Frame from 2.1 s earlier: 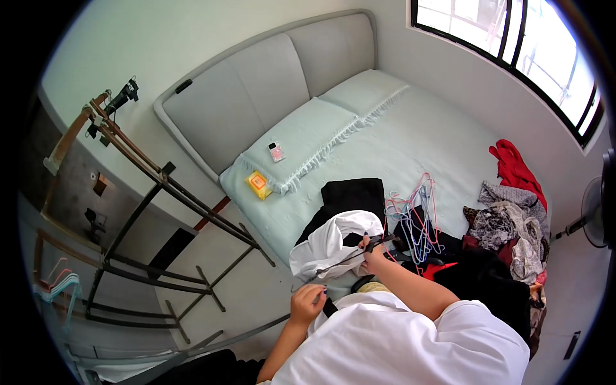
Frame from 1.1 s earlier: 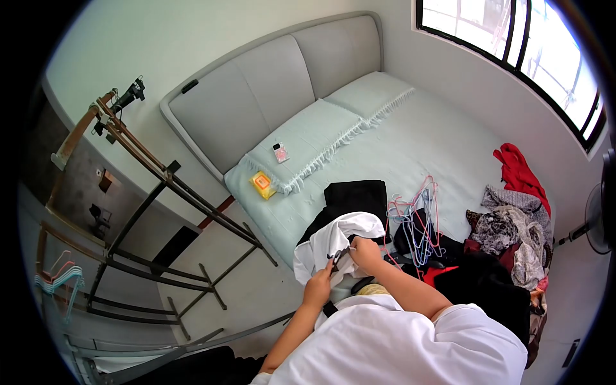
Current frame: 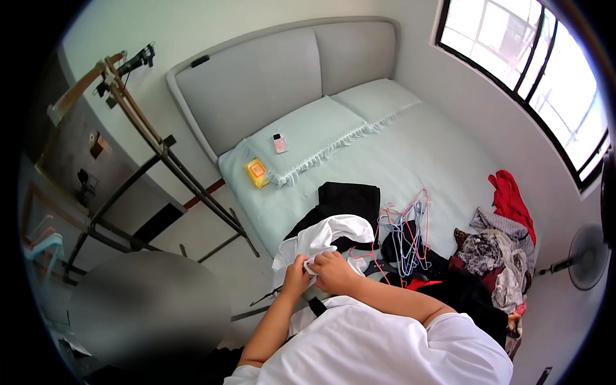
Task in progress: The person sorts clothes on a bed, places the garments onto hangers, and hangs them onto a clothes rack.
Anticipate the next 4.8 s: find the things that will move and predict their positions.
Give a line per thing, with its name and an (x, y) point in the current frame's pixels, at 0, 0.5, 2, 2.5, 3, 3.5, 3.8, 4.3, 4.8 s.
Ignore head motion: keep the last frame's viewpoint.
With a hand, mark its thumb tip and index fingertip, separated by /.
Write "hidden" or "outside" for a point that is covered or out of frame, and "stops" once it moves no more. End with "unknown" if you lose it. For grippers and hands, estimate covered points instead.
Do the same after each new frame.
white long-sleeved top: (318, 243) (307, 254) (275, 268) (289, 259) (274, 275) (250, 304) (242, 312) (280, 303) (369, 365)
thin black hanger: (287, 286) (284, 265) (237, 237) (227, 238) (220, 249) (211, 295) (210, 301) (252, 312) (330, 368)
left hand: (312, 266)/(308, 260) (309, 269)/(308, 253) (246, 239)/(246, 248) (236, 241)/(236, 249) (230, 251)/(230, 260) (219, 294)/(219, 294) (218, 299)/(219, 301) (254, 310)/(254, 308) (333, 366)/(331, 367)
right hand: (320, 280)/(312, 269) (337, 262)/(342, 257) (365, 219)/(373, 229) (366, 212)/(364, 212) (339, 244)/(331, 235) (295, 279)/(290, 274) (291, 291)/(284, 290) (343, 308)/(347, 286) (405, 348)/(403, 342)

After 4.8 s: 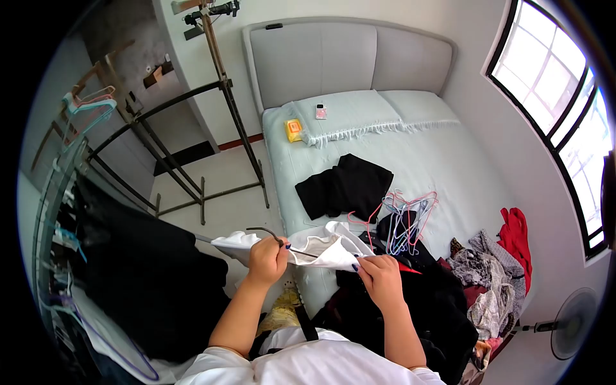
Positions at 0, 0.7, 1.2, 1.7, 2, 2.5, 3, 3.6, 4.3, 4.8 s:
white long-sleeved top: (318, 250) outside outside hidden hidden outside outside outside outside outside
thin black hanger: (283, 245) (265, 337) outside outside outside hidden hidden hidden hidden hidden
left hand: (287, 244)/(285, 245) (268, 350)/(262, 343) outside outside unknown
right hand: (360, 271)/(360, 262) (341, 331)/(346, 326) (314, 379)/(321, 377) outside outside unknown

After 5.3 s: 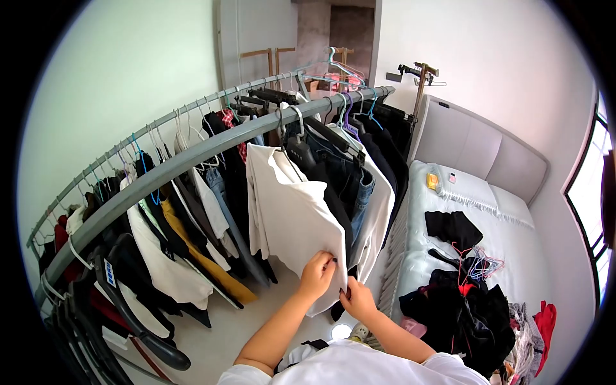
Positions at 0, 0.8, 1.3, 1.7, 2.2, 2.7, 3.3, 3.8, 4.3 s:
white long-sleeved top: (294, 219) (290, 219) (298, 225) (307, 246) hidden hidden hidden hidden hidden
left hand: (337, 263)/(334, 261) (321, 297)/(318, 291) (355, 310)/(353, 307) (411, 295)/(408, 292) (433, 290)/(431, 289) (431, 269)/(430, 269) (429, 252)/(427, 250) (450, 232)/(445, 222) (458, 229)/(458, 229)
right hand: (344, 293)/(346, 281) (337, 304)/(337, 298) (383, 305)/(384, 302) (445, 291)/(445, 290) (461, 319)/(467, 315) (465, 313)/(469, 310) (456, 284)/(463, 280) (451, 298)/(456, 294) (452, 288)/(452, 289)

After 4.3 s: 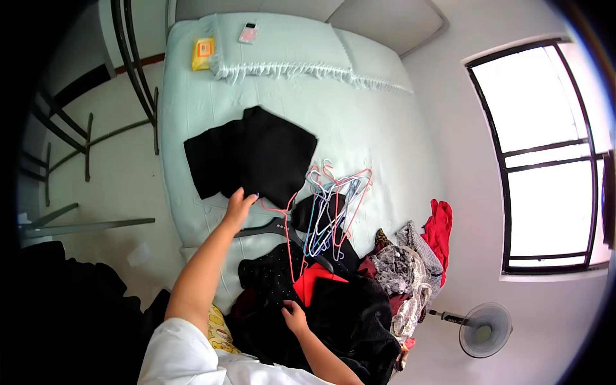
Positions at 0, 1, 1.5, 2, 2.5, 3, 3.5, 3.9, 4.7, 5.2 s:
large black garment: (268, 156) (346, 379) (321, 356) outside outside (354, 341) (361, 355) (381, 358) (356, 338) (371, 352)
left hand: (256, 195)/(257, 191) outside (237, 316)/(217, 305) (269, 321)/(269, 316) (506, 360)/(507, 346) (318, 342)/(315, 319) (314, 346)/(313, 347) (369, 333)/(369, 328) (302, 358)/(322, 345) (323, 358)/(342, 352)
right hand: (282, 309)/(285, 301) outside/(393, 381) outside outside outside outside outside outside outside/(339, 382) outside

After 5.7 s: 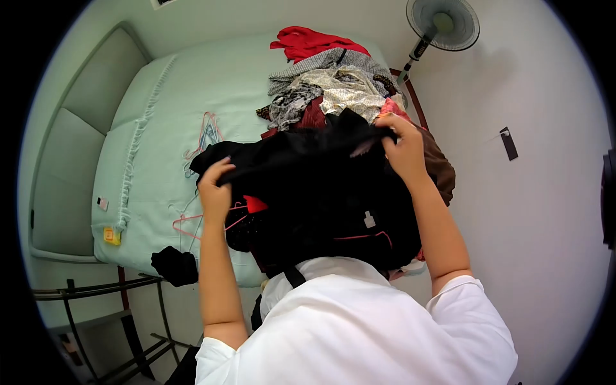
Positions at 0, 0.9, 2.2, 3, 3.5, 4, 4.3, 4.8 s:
large black garment: (308, 159) (301, 184) (286, 180) (265, 176) (247, 182) (235, 177) (251, 162) (258, 181)
pink floral garment: (436, 224) (436, 224) (421, 237) (370, 133) (372, 153) stops
left hand: (226, 181)/(233, 167) (241, 251)/(240, 239) (215, 240)/(209, 226) (249, 244)/(246, 229) (251, 245)/(247, 229) (230, 219)/(221, 205) (238, 211)/(231, 199) (223, 260)/(216, 259)
right hand: (386, 139)/(381, 125) (396, 198)/(411, 187) (409, 234)/(421, 238) (348, 123)/(343, 124) (276, 224)/(255, 196) (274, 183)/(266, 178) (305, 117)/(285, 105) (299, 211)/(289, 194)

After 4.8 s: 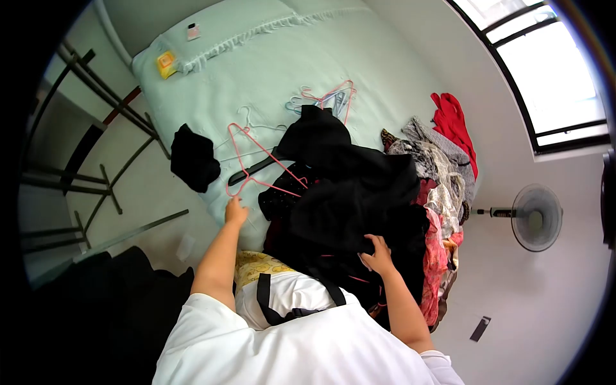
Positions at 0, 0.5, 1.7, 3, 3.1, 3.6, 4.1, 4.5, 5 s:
wide black hanger: (268, 161) (271, 158) (259, 164) (340, 167) (328, 151) (289, 147) (363, 160) (351, 159) (343, 152)
pink hanger: (256, 164) (256, 164) (234, 184) (344, 224) (348, 223) (416, 193) (404, 178) (391, 177) (401, 182)
left hand: (246, 208)/(240, 199) (240, 187)/(233, 175) (226, 214)/(222, 212) (314, 222)/(308, 230) (310, 211)/(307, 221) (313, 211)/(303, 215) (360, 234)/(350, 231) (340, 226)/(334, 225) (342, 222)/(327, 215)
right hand: (361, 255)/(367, 236) (352, 269)/(363, 240) (352, 266)/(361, 239) (395, 257)/(398, 261) (399, 259)/(402, 264) (412, 249)/(404, 256) (384, 233)/(375, 235) (375, 240)/(368, 242) (385, 236)/(378, 239)

